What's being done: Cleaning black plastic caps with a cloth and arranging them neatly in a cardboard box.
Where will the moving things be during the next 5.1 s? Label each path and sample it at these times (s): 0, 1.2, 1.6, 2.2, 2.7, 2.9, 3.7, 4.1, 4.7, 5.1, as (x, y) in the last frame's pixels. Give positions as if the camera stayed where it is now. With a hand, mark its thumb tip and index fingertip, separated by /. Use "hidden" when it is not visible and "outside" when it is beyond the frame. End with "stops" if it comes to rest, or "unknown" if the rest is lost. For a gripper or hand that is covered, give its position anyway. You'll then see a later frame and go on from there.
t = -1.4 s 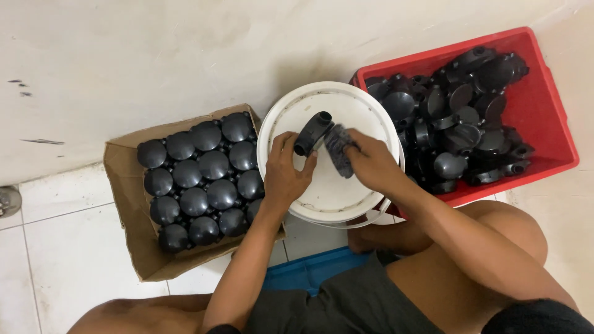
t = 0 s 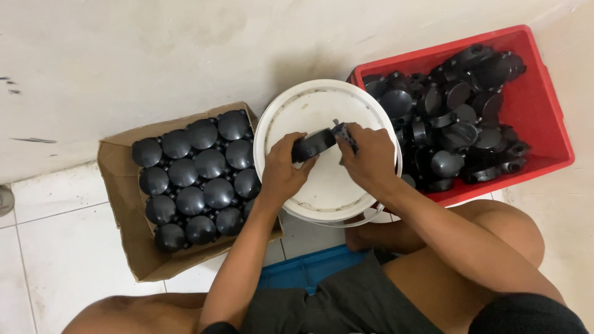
black plastic cap: (314, 145) (317, 138) (316, 141) (320, 140) (322, 140) (322, 142) (321, 142) (306, 143) (201, 181) (202, 223)
blue patterned cloth: (344, 136) (308, 150) (337, 127) (329, 143) (316, 153) (332, 145) (350, 142) (353, 148) (358, 156) (358, 156)
left hand: (315, 157)/(306, 135) (307, 157)/(299, 134) (322, 161)/(298, 116) (324, 164)/(306, 124) (318, 163)/(307, 124) (324, 164)/(309, 123) (330, 165)/(304, 125) (294, 156)/(285, 128) (178, 181)/(182, 170) (192, 220)/(188, 226)
right hand: (340, 139)/(345, 132) (322, 159)/(300, 146) (342, 146)/(332, 113) (333, 157)/(328, 149) (320, 166)/(319, 165) (334, 151)/(338, 147) (352, 153)/(355, 137) (329, 154)/(328, 136) (225, 188)/(229, 176) (216, 231)/(217, 220)

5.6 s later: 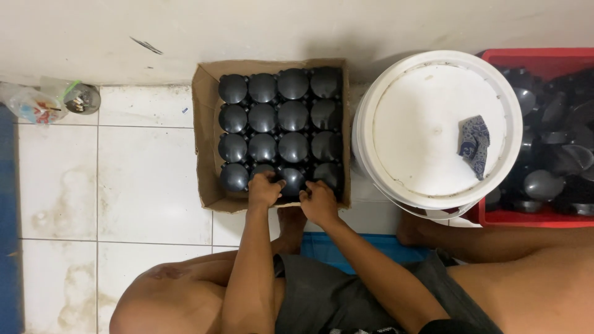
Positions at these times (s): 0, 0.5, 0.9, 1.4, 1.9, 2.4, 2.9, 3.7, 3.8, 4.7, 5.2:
left hand: (284, 184)/(275, 176) (288, 179)/(286, 188) (291, 179)/(284, 181) (280, 150)/(267, 150) (278, 161)/(270, 162) (287, 181)/(281, 176) (290, 180)/(284, 177) (290, 186)/(281, 180) (285, 188)/(279, 183) (281, 151)/(276, 141) (358, 105)/(357, 95)
right hand: (302, 191)/(307, 183) (303, 190)/(307, 180) (307, 191)/(307, 181) (309, 191)/(308, 183) (306, 194)/(308, 195) (301, 196)/(303, 199) (296, 200)/(299, 191) (304, 196)/(313, 198) (305, 198)/(312, 198) (307, 223)/(317, 225) (343, 155)/(329, 152)

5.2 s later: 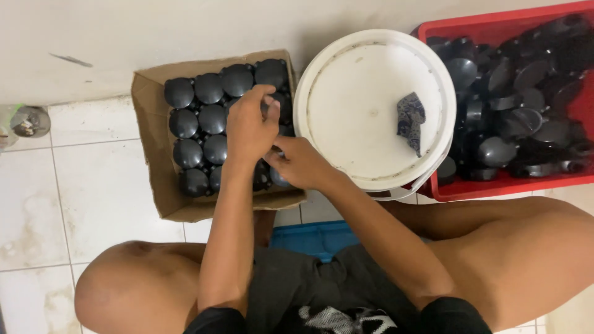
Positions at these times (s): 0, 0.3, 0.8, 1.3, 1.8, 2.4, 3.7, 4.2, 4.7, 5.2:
blue patterned cloth: (410, 121) (410, 121) (410, 121) (410, 121) (410, 121) (410, 121) (412, 121) (419, 92) (365, 126) (363, 126)
black plastic cap: hidden hidden hidden hidden (489, 155) (588, 84) (366, 123) (367, 119) (365, 116) (365, 114)
left hand: (274, 103)/(273, 92) (366, 62)/(375, 48) (563, 94)/(532, 81) (511, 151)/(474, 129) (518, 149)/(496, 125) (558, 76)/(557, 53) (372, 146)/(357, 86) (371, 147)/(359, 91) (352, 130)/(352, 84) (348, 130)/(350, 79)
right hand: (268, 155)/(257, 153) (359, 106)/(352, 100) (550, 114)/(536, 104) (469, 164)/(465, 160) (486, 157)/(485, 153) outside (418, 137)/(430, 121) (450, 86)/(439, 95) (363, 170)/(359, 130) (353, 181)/(355, 136)

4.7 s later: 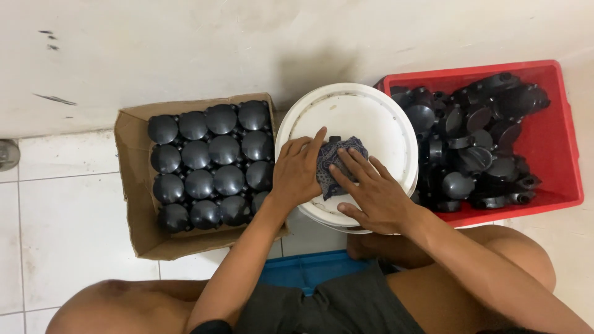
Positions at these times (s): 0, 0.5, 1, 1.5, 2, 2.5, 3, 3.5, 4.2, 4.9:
blue patterned cloth: (338, 163) (336, 164) (337, 148) (330, 147) (345, 138) (357, 143) (369, 177) (365, 176) (335, 146) (330, 157)
left hand: (326, 169)/(324, 129) (322, 169)/(321, 125) (333, 180)/(319, 125) (332, 173)/(316, 124) (338, 182)/(322, 126) (339, 180)/(337, 139) (334, 181)/(329, 138) (333, 183)/(326, 133) (334, 176)/(320, 127) (322, 169)/(318, 125)
right hand: (336, 205)/(331, 168) (327, 216)/(328, 175) (320, 195)/(319, 155) (324, 167)/(331, 137) (343, 151)/(351, 144) (358, 154)/(361, 164) (367, 169)/(357, 161) (358, 169)/(363, 170) (328, 177)/(322, 154) (318, 206)/(316, 174)

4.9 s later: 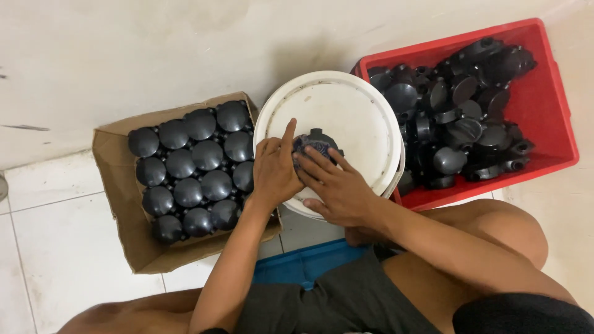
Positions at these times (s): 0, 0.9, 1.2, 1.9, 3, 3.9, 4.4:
blue patterned cloth: (311, 151) (344, 142) (336, 127) (348, 151) (331, 127) (334, 130) (342, 147)
left hand: (302, 165)/(291, 121) (320, 170)/(319, 144) (319, 169)/(317, 144) (323, 172)/(319, 139) (318, 174)/(324, 146) (304, 175)/(325, 153) (307, 175)/(326, 153)
right hand: (300, 204)/(295, 172) (338, 158)/(336, 137) (332, 134)/(331, 130) (352, 137)/(347, 141) (332, 140)/(338, 153) (331, 139)/(337, 147) (331, 142)/(344, 149)

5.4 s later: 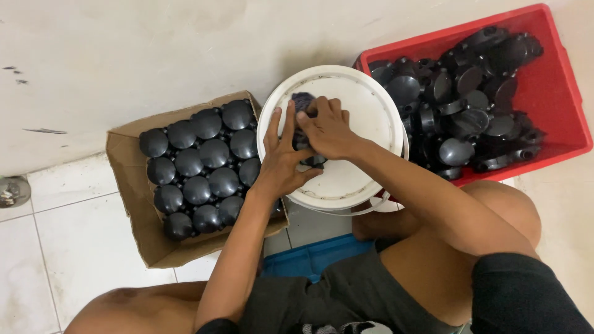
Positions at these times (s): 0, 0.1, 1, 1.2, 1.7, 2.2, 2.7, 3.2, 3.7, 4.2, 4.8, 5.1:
blue patterned cloth: (303, 109) (289, 116) (348, 97) (327, 129) (325, 134) (328, 140) (344, 140) stops
black plastic cap: (309, 148) (305, 149) (318, 133) (313, 129) (311, 132) (309, 132) (306, 130) (272, 125) (164, 145) (158, 142) (163, 132) (163, 131)
left hand: (320, 169)/(319, 151) (322, 171)/(320, 145) (334, 158)/(302, 107) (332, 152)/(300, 106) (332, 153)/(301, 110) (332, 154)/(297, 112) (322, 143)/(285, 109) (267, 125)/(264, 114) (154, 155)/(152, 150) (154, 150)/(149, 150) (157, 139)/(151, 138) (158, 142)/(155, 142)
right hand: (292, 111)/(305, 113) (282, 122)/(293, 118) (352, 106)/(351, 95) (329, 142)/(322, 121) (336, 148)/(321, 121) (327, 160)/(320, 162) (351, 130)/(358, 94) (277, 142)/(275, 115) (179, 153)/(182, 138) (162, 158)/(167, 142) (172, 155)/(176, 137) (174, 157)/(174, 139)

